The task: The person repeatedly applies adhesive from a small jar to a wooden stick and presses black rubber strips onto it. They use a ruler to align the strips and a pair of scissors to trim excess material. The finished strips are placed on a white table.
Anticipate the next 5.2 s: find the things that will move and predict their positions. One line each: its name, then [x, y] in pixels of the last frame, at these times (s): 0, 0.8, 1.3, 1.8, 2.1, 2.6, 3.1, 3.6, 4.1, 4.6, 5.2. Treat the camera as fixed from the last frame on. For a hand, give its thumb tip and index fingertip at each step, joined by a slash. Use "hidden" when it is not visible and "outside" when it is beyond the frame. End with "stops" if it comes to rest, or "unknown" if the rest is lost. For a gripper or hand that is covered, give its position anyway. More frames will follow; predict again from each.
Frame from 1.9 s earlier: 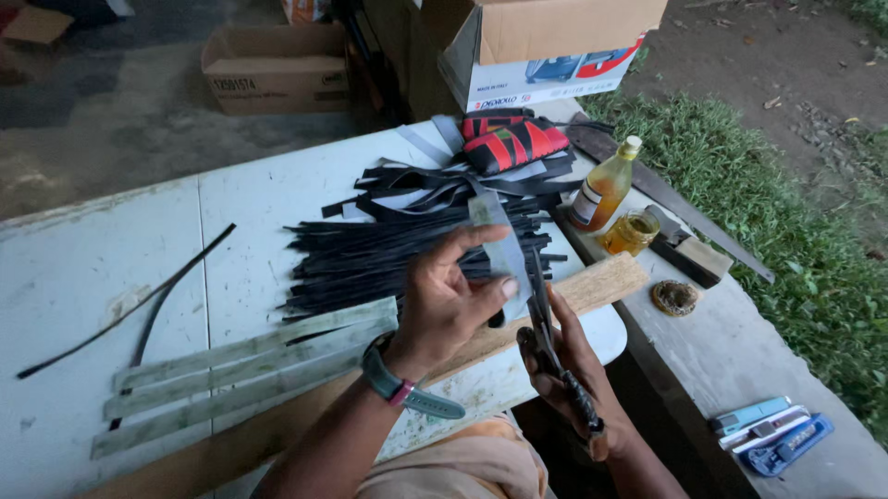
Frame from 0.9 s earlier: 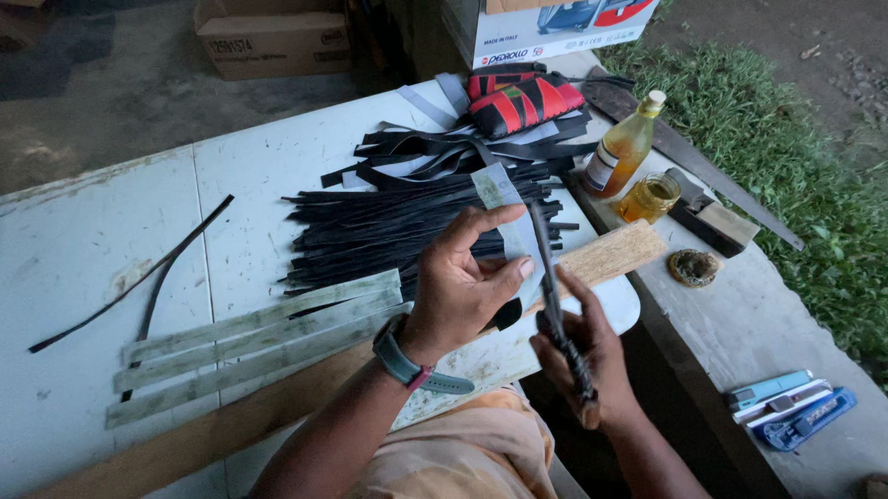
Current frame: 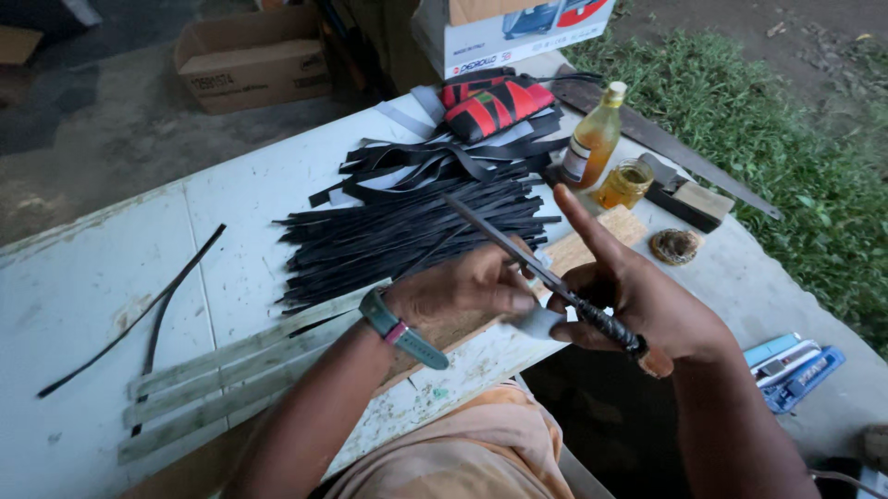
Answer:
black-handled scissors: [555, 284] [538, 285] [543, 294] [538, 294] [626, 232] [714, 276] [701, 275] [670, 250] stops
pale grey-green rubber strip: [536, 316] [498, 230] [504, 221] [496, 215] [480, 208] [494, 237] [527, 263] [516, 285] [486, 281] [474, 288] [459, 306]
left hand: [522, 303]/[534, 272] [491, 224]/[493, 185] [500, 206]/[499, 155] [495, 205]/[493, 150] [493, 234]/[483, 167] [507, 251]/[513, 213] [535, 287]/[556, 242] [508, 299]/[527, 263] [393, 338]/[394, 327] [385, 351]/[383, 318] [347, 389]/[342, 345]
right hand: [565, 337]/[563, 191] [515, 311]/[541, 236] [513, 313]/[535, 225] [514, 307]/[546, 234] [604, 250]/[675, 193] [696, 258]/[788, 230] [706, 288]/[736, 227] [558, 299]/[532, 205] [601, 234]/[580, 180] [607, 230]/[623, 161] [645, 276]/[654, 222]

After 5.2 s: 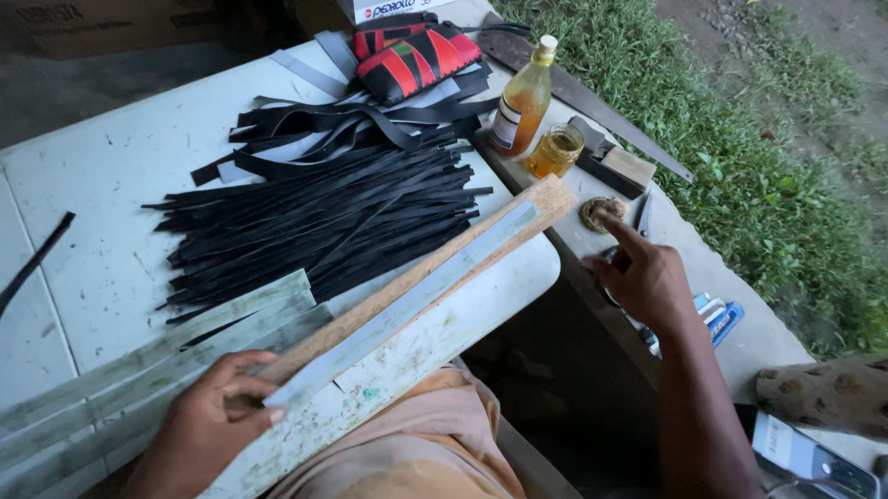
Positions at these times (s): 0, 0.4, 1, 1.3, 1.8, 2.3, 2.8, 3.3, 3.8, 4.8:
left hand: [281, 411]/[270, 359] [262, 406]/[264, 396] [265, 401]/[263, 390] [277, 399]/[271, 392] [262, 398]/[257, 384] [251, 404]/[246, 383] [257, 398]/[248, 378] [263, 401]/[253, 382] [254, 400]/[251, 383] unknown
right hand: [597, 265]/[606, 208] [604, 282]/[603, 217] [606, 186]/[570, 139] [595, 169]/[561, 143] [602, 173]/[585, 108] [535, 289]/[512, 210] [484, 339]/[462, 261] [465, 336]/[456, 295] [548, 263]/[534, 204] [591, 177]/[559, 150]

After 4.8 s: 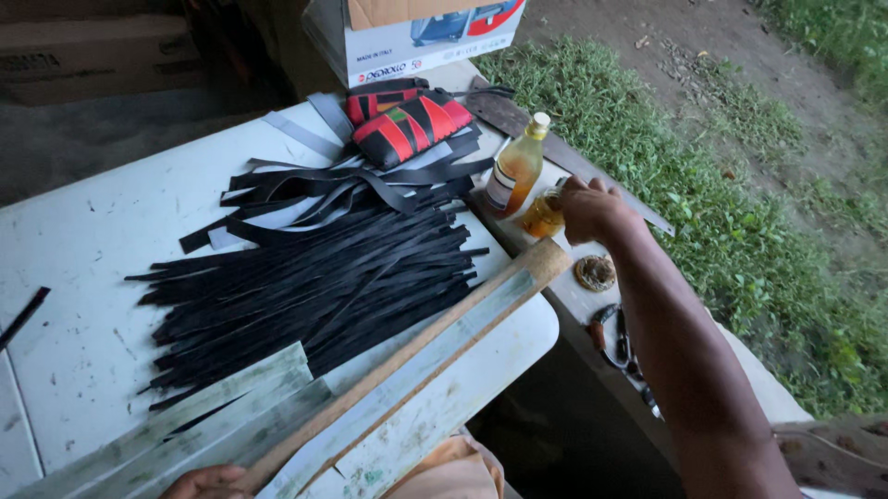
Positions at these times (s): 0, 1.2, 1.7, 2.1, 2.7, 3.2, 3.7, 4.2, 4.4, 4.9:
right hand: [583, 235]/[549, 207] [434, 488]/[401, 373] outside/[286, 465] outside outside [398, 448]/[371, 413] [559, 238]/[557, 210] [557, 232]/[562, 212] [533, 344]/[510, 259] outside/[303, 441]

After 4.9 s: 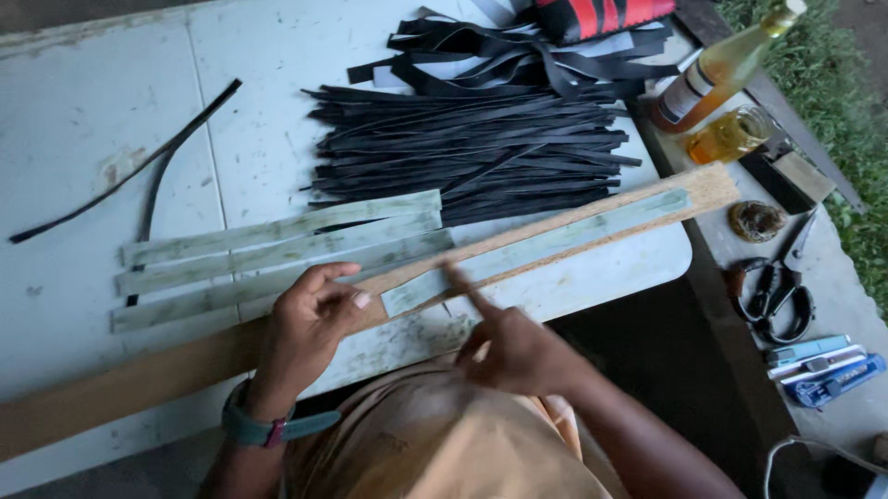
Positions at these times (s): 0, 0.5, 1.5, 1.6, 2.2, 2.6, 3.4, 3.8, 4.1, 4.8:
pale grey-green rubber strip: [536, 249] [536, 249] [530, 254] [535, 246] [524, 251] [518, 254] [521, 253] [521, 253] [519, 250] [527, 250]
left hand: [364, 300]/[356, 272] [366, 302]/[357, 274] [388, 320]/[381, 305] [396, 322]/[388, 307] [374, 307]/[362, 287] [364, 307]/[354, 287] [358, 302]/[345, 286] stops
right hand: [478, 374]/[460, 262] [476, 377]/[464, 275] [510, 338]/[488, 272] [535, 325]/[515, 270] [580, 317]/[569, 266] [655, 252]/[656, 194] [756, 190]/[761, 158] [736, 160]/[738, 130] [738, 148]/[745, 126] [613, 295]/[609, 239]

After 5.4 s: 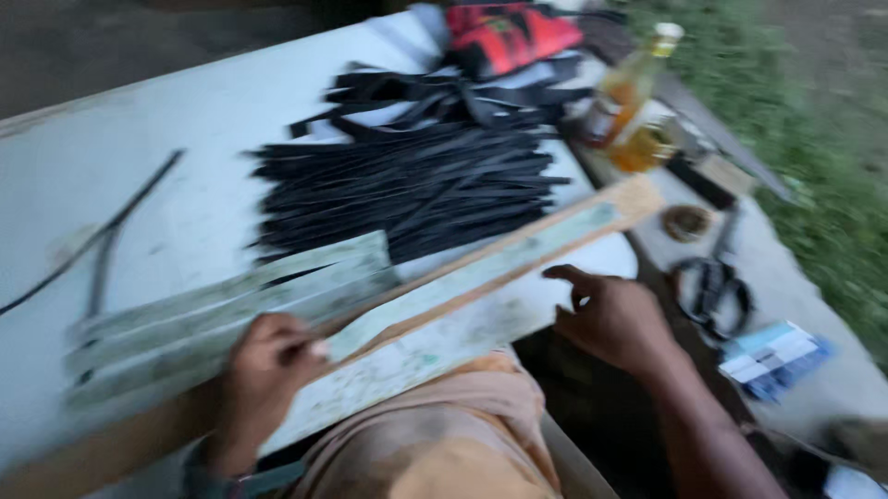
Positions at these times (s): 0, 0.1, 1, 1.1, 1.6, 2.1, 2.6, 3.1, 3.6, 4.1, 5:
pale grey-green rubber strip: [469, 274] [476, 275] [252, 258] [254, 256] [264, 257] stops
pale grey rubber strip: hidden hidden hidden hidden hidden hidden [603, 164] [522, 259] [511, 266] [503, 280] [494, 271]
left hand: [320, 352]/[305, 334] [332, 355]/[318, 334] [56, 301]/[61, 282] [56, 305]/[61, 281] [135, 249]/[139, 227] [364, 221]/[356, 184] [550, 202]/[559, 140] [404, 314]/[404, 301] [391, 320]/[381, 307] [385, 327]/[373, 311] [365, 322]/[357, 299]
right hand: [557, 322]/[545, 258] [527, 316]/[517, 245] [434, 217]/[400, 163] [449, 204]/[423, 148] [515, 158]/[540, 92] [508, 145]/[503, 95] [667, 145]/[727, 29] [661, 201]/[702, 142] [673, 181]/[702, 123] [676, 171]/[644, 152] [658, 270]/[649, 201]

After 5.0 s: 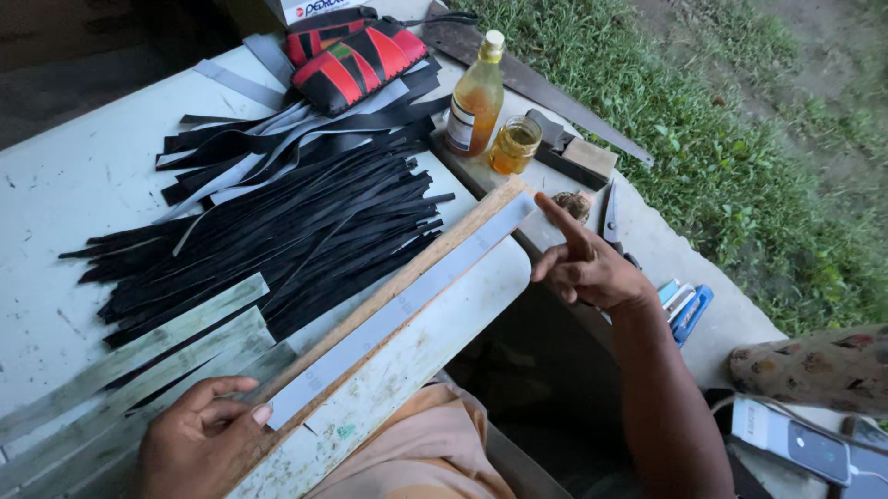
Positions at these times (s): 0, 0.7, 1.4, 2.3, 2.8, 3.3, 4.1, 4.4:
pale grey rubber strip: [405, 305] [411, 311] [408, 324] [394, 312] [404, 305] stops
left hand: [266, 408]/[255, 381] [266, 417]/[254, 391] [264, 427]/[251, 407] [260, 418]/[259, 400] [267, 416]/[265, 403] [273, 416]/[265, 400] [256, 420]/[245, 394] [258, 421]/[248, 395]
right hand: [560, 277]/[540, 201] [460, 390]/[425, 292] [363, 472]/[315, 403] [536, 255]/[518, 206] [568, 168]/[525, 129] [565, 152]/[523, 137] [536, 308]/[490, 234] [504, 328]/[473, 256]

